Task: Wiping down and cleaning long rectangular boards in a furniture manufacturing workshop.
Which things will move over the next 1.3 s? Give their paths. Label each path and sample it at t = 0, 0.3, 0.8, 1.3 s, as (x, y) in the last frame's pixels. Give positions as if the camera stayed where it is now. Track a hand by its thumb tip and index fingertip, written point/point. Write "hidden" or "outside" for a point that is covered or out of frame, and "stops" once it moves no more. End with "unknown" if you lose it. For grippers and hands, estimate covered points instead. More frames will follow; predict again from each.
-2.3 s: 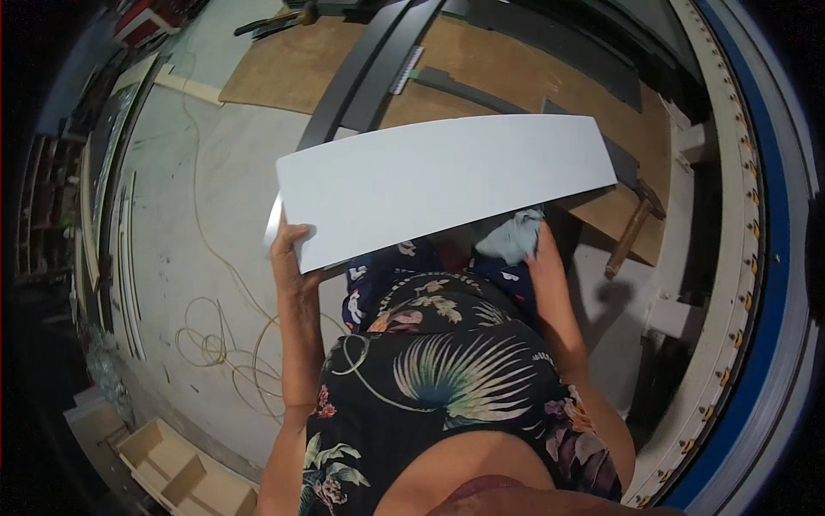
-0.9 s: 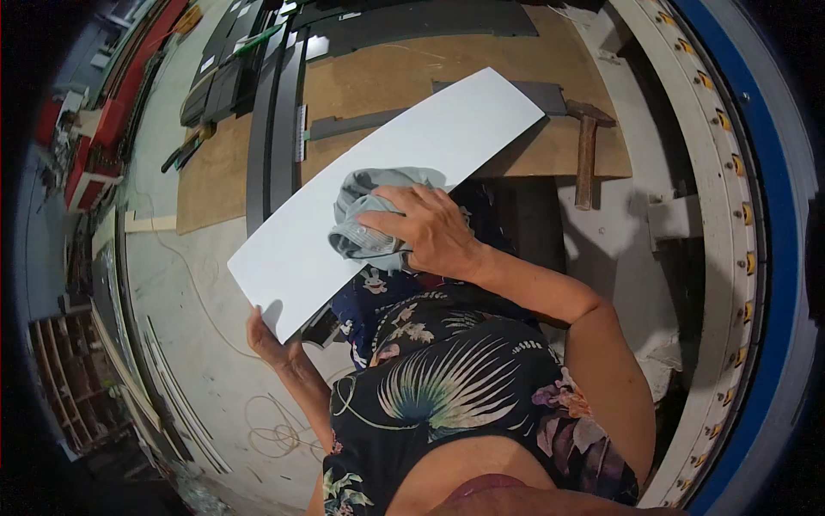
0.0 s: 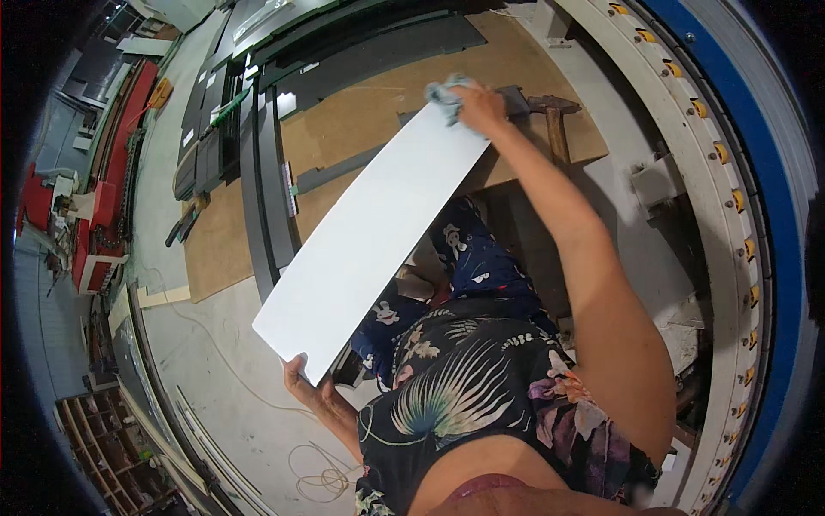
wide white rectangular board: (374, 222) (376, 213) (369, 208) (328, 198)
light blue cloth: (449, 98) (510, 79) (525, 90) (525, 90)
left hand: (295, 358)/(290, 343) (286, 348)/(287, 337) (285, 352)/(282, 339) (267, 410)/(260, 395)
right hand: (460, 110)/(447, 92) (508, 85)/(522, 59) (454, 142)/(456, 155) (479, 63)/(456, 61)

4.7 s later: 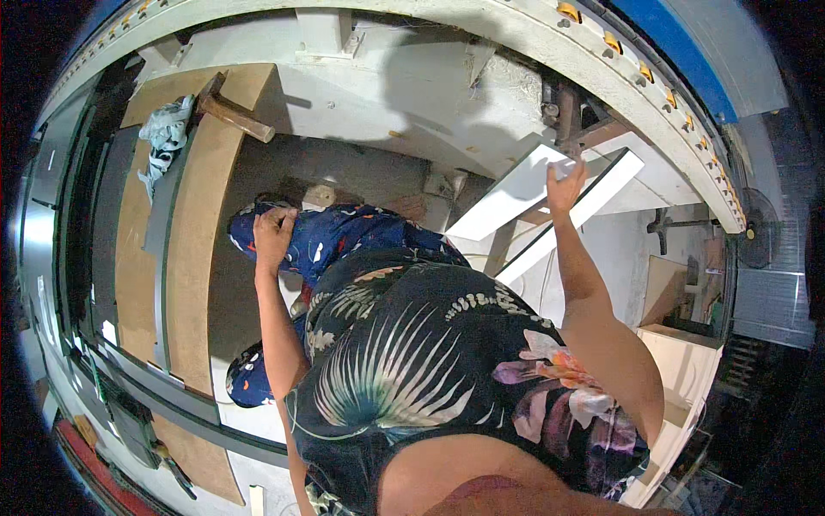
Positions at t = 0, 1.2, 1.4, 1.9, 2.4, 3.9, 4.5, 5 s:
left hand: (293, 212)/(291, 213) (288, 212)/(288, 214) (289, 212)/(288, 214) (284, 214)/(284, 214) (285, 218)/(287, 217) (183, 372)/(171, 372) (177, 329)/(163, 329) (194, 340)/(178, 339)
right hand: (554, 164)/(577, 158) (582, 168)/(562, 178) (571, 169)/(555, 182) (552, 168)/(569, 165) (556, 183)/(552, 181) (259, 263)/(256, 264) (259, 230)/(258, 231) (183, 126)/(171, 96)

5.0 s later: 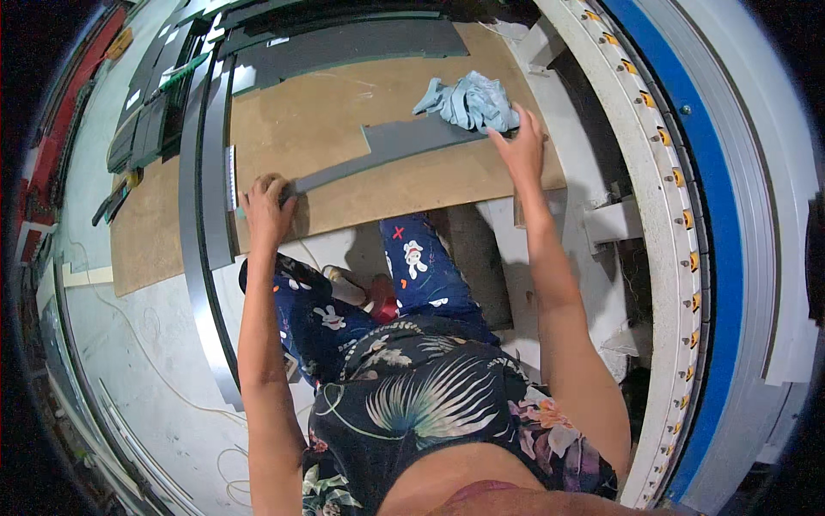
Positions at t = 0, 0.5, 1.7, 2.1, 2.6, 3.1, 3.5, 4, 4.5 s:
light blue cloth: (469, 102) (460, 82) (432, 133) (290, 213) (450, 119) (435, 108) (471, 115) (482, 127) (482, 127)
dark gray notched board: (384, 148) (384, 160) (373, 168) (373, 165) (386, 174) (363, 175) (371, 157) (346, 154) (389, 181)
left hand: (290, 201)/(283, 182) (294, 227)/(285, 208) (292, 228)/(278, 205) (285, 231)/(268, 208) (300, 250)/(285, 233) (287, 263)/(285, 264) (284, 267)/(297, 273) (285, 314)/(292, 299) (278, 361)/(287, 331)
right hand: (492, 131)/(515, 107) (474, 93)/(487, 73) (431, 148)/(443, 117) (304, 239)/(291, 204) (435, 148)/(457, 115) (452, 119)/(454, 89) (451, 125)/(473, 103) (427, 166)/(437, 144) (452, 161)/(453, 144)

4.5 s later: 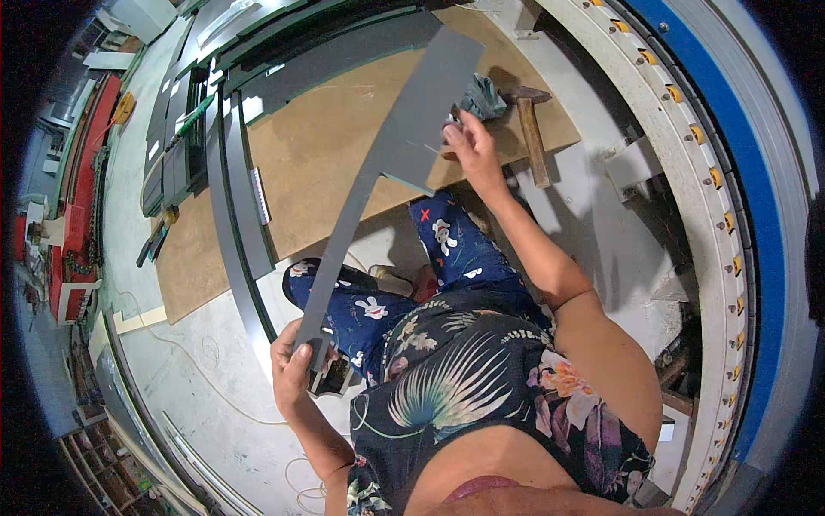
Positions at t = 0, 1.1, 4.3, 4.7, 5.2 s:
dark gray notched board: (387, 163) (588, 250) (576, 396) hidden hidden
left hand: (305, 345)/(316, 319) (556, 185)/(529, 175) (385, 224)/(391, 220) (370, 242)/(376, 234) (300, 322)/(298, 312)
right hand: (448, 132)/(448, 118) (571, 260)/(591, 242) (580, 374)/(581, 377) (541, 299)/(543, 301) (456, 217)/(454, 213)

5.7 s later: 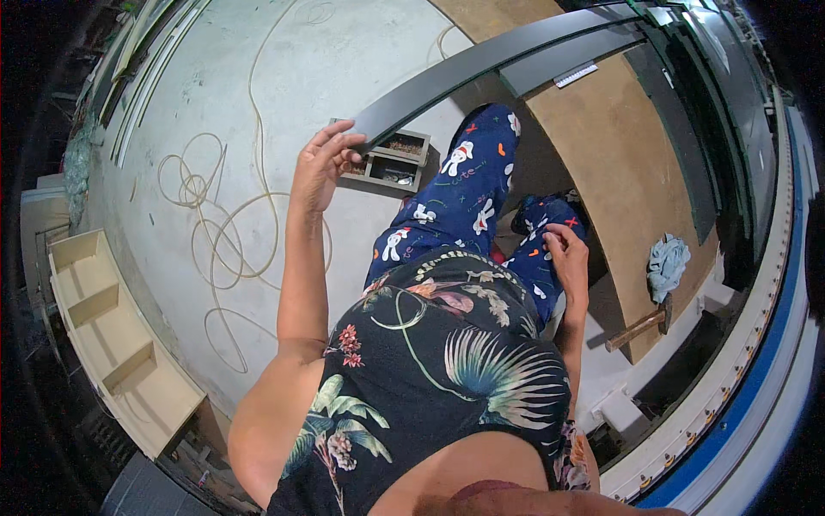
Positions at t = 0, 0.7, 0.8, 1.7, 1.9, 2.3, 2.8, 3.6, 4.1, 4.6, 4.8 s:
left hand: (341, 136)/(349, 124) (300, 141)/(302, 133) (302, 149)/(304, 142) (308, 192)/(305, 185) (301, 208)/(297, 200) (353, 196)/(336, 184) (386, 176)/(356, 157) (358, 196)/(319, 182) (344, 202)/(305, 193) (321, 252)/(280, 259) (323, 274)/(284, 287)
right hand: (549, 236)/(550, 229) (555, 240)/(558, 232) (556, 243)/(558, 235) (557, 205)/(557, 195) (546, 200)/(545, 190) (515, 190)/(516, 179) (471, 149)/(477, 141) (395, 155)/(393, 144) (452, 124)/(446, 118) (397, 158)/(392, 157) (382, 165)/(382, 170)

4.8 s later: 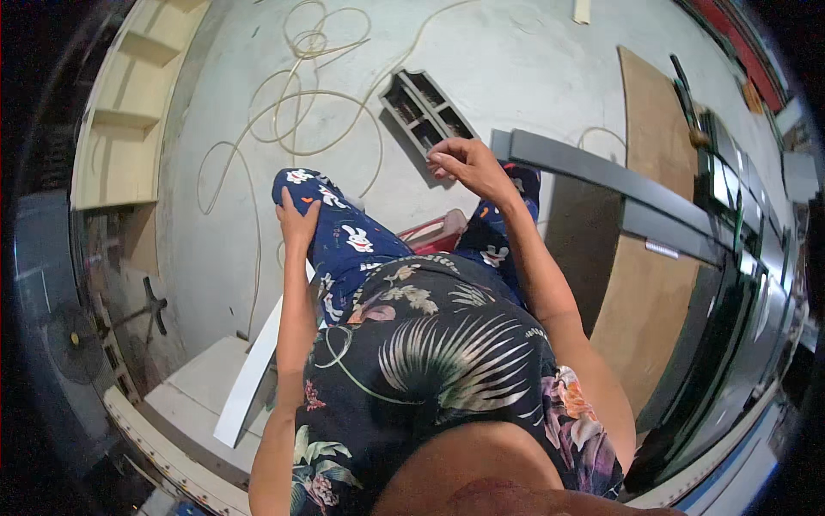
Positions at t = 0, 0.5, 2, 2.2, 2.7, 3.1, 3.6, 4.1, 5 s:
gray compartment tool caddy: (428, 117) (428, 117) (316, 69) (291, 41) (272, 61) (206, 74) (168, 96) (150, 118) (157, 128)
left hand: (318, 201)/(281, 186) (321, 166)/(308, 158) (273, 249)/(278, 252) (289, 300)/(292, 306) (266, 286)/(275, 286) (196, 256)/(201, 255) (202, 236)/(205, 241) (161, 264)/(165, 264) (137, 184)/(141, 197)
right hand: (434, 156)/(430, 159) (394, 107)/(395, 117) (326, 54)/(347, 55) (292, 32)/(315, 25) (292, 55)/(305, 50) (209, 77)/(222, 72) (173, 88)/(183, 84) (156, 116)/(165, 113) (158, 129)/(160, 124)

